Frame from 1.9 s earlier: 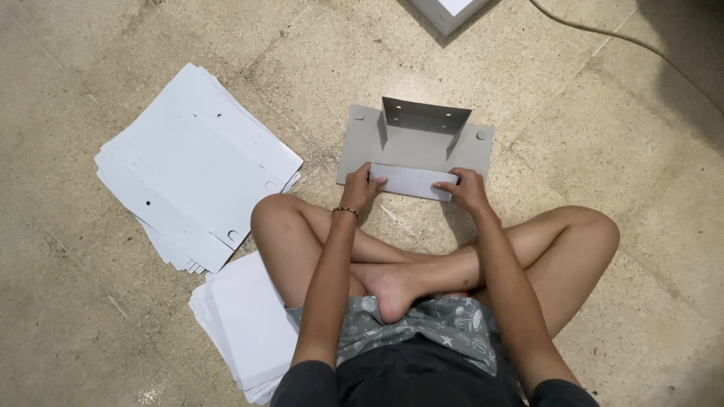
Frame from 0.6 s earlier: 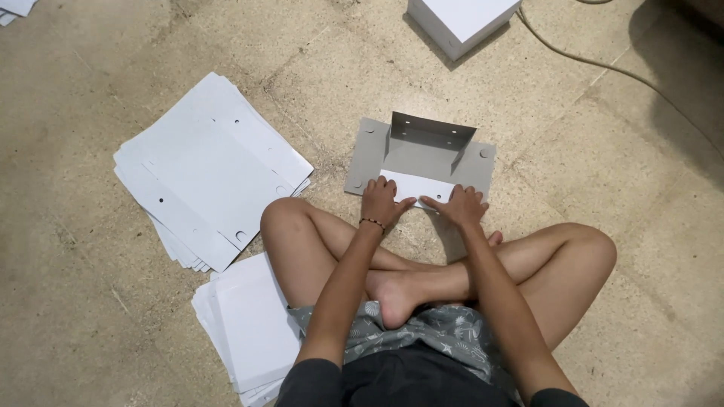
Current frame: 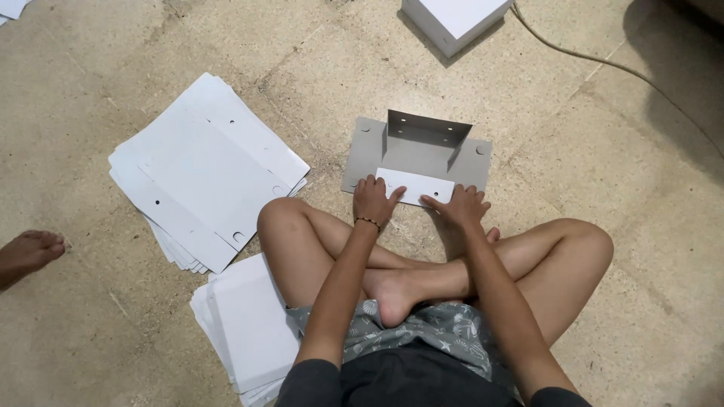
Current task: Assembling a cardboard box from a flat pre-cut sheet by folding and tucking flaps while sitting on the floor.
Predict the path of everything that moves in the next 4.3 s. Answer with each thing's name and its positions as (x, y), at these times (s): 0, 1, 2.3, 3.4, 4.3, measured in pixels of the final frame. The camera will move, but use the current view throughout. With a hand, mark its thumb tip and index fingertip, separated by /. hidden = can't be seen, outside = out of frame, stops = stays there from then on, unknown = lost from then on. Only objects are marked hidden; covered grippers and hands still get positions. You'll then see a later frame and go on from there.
left hand: (407, 189)/(381, 192) (399, 192)/(378, 193) (397, 182)/(381, 188) (363, 173)/(343, 170) (385, 170)/(374, 160)
right hand: (423, 197)/(452, 197) (431, 201)/(454, 201) (441, 187)/(450, 194) (470, 193)/(487, 190) (460, 169)/(460, 164)

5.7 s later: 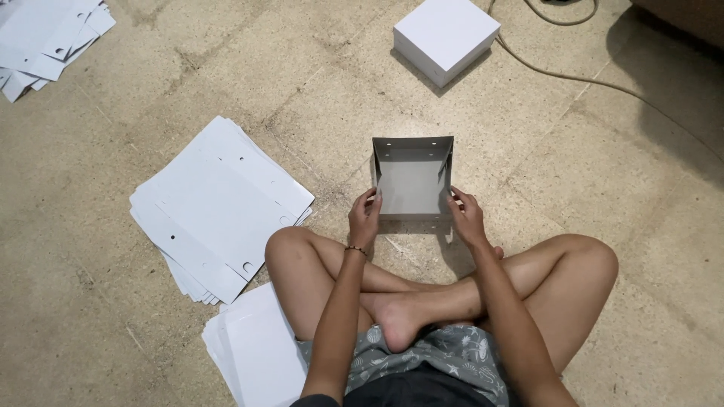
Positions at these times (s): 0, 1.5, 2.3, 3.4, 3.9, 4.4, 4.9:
grey and white cardboard box sheet: (412, 181) (418, 219) (414, 218) (402, 208) (393, 205) (384, 200) (386, 198)
left hand: (381, 195)/(376, 190) (382, 238)/(359, 223) (382, 238)/(361, 223) (436, 256)/(423, 247) (426, 254)/(422, 242) (427, 251)/(418, 224) (425, 247)/(420, 228)
right hand: (449, 197)/(453, 189) (456, 236)/(472, 216) (460, 238)/(466, 237) (457, 223)/(453, 226) (440, 237)/(454, 234) (438, 231)/(437, 231) (431, 236)/(434, 232)

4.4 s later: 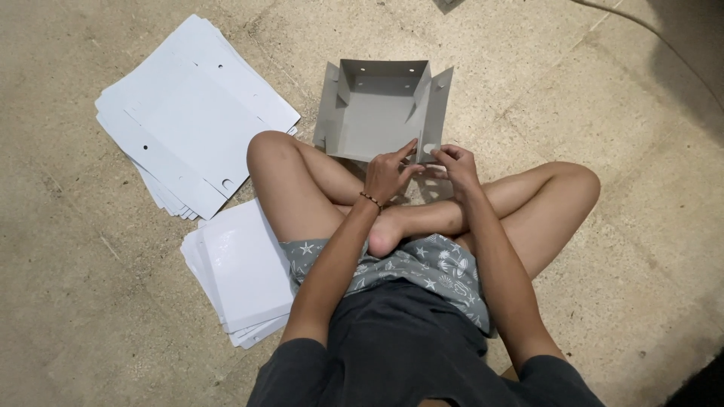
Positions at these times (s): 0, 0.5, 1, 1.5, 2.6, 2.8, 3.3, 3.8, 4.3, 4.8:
grey and white cardboard box sheet: (381, 114) (384, 113) (383, 114) (387, 116) (388, 120) (401, 111) (403, 113) (405, 112) (423, 119) (431, 120)
left hand: (420, 167)/(414, 139) (419, 164)/(415, 145) (418, 165)/(415, 146) (418, 170)/(416, 150) (414, 178)/(419, 171) (408, 173)/(413, 166) (407, 172)/(406, 170) (406, 171)/(404, 168) (397, 178)/(401, 169) (396, 172)/(405, 166)
right hand: (433, 152)/(432, 153) (426, 158)/(429, 155) (424, 159)/(429, 158) (425, 160)/(429, 165) (434, 165)/(427, 143) (420, 174)/(415, 159) (418, 175)/(418, 171) (420, 168)/(418, 160) (447, 146)/(483, 123) (472, 161)/(480, 152)

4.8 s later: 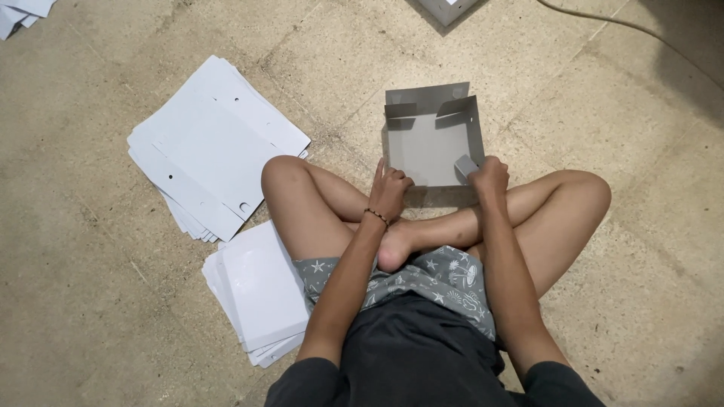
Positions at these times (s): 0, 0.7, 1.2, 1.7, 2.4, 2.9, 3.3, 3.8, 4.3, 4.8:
grey and white cardboard box sheet: (432, 140) (430, 140) (425, 137) (421, 137) (414, 137) (407, 134) (400, 133) (381, 137) (376, 128) (377, 127)
left hand: (401, 192)/(410, 185) (395, 185)/(405, 176) (396, 187)/(404, 183) (394, 187)/(401, 184) (395, 188)/(401, 184) (392, 187)/(398, 180) (404, 187)/(403, 164) (406, 175)/(408, 170) (407, 167)/(408, 162) (405, 166)/(414, 152)
right hand: (476, 177)/(484, 168) (475, 175)/(481, 174) (464, 170)/(476, 161) (464, 169)/(473, 163) (455, 165)/(469, 154) (453, 148)/(454, 129) (435, 165)/(439, 166) (423, 160)/(450, 159) (423, 165)/(432, 155) (424, 164)/(426, 154)

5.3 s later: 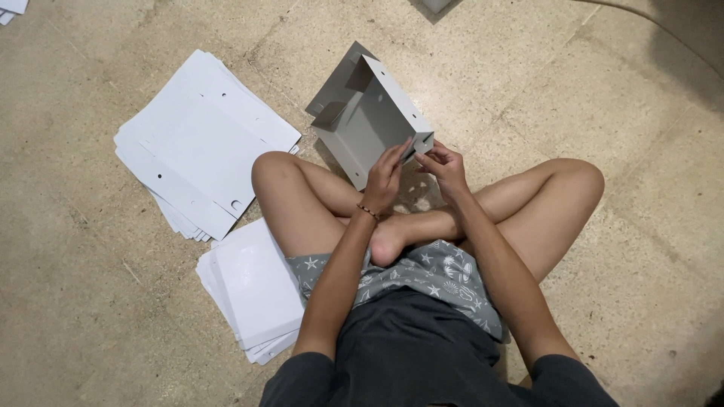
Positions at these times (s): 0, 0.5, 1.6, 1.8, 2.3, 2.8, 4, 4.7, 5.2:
grey and white cardboard box sheet: (369, 118) (370, 117) (372, 119) (372, 119) (374, 120) (373, 121) (366, 120) (404, 130) (410, 134)
left hand: (398, 158)/(411, 137) (406, 159)/(415, 138) (420, 171)/(423, 144) (420, 172)/(423, 144) (421, 173)/(425, 146) (421, 170)/(425, 147) (428, 170)/(424, 149) (425, 183)/(436, 174) (433, 191)/(433, 181)
right hand: (416, 156)/(418, 152) (416, 156)/(420, 157) (425, 151)/(427, 148) (427, 151)/(429, 150) (425, 151)/(429, 153) (426, 153)/(429, 153) (428, 156)/(427, 156) (489, 174)/(495, 172) unknown

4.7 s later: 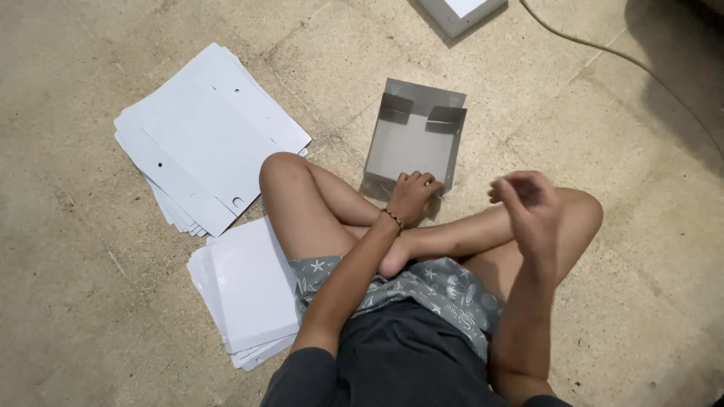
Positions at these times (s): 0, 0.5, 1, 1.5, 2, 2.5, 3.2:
left hand: (431, 194)/(442, 186) (437, 202)/(438, 193) (439, 203)/(440, 192) (428, 196)/(431, 179) (428, 192)/(425, 183) (432, 189)/(429, 183) (420, 193)/(426, 190)

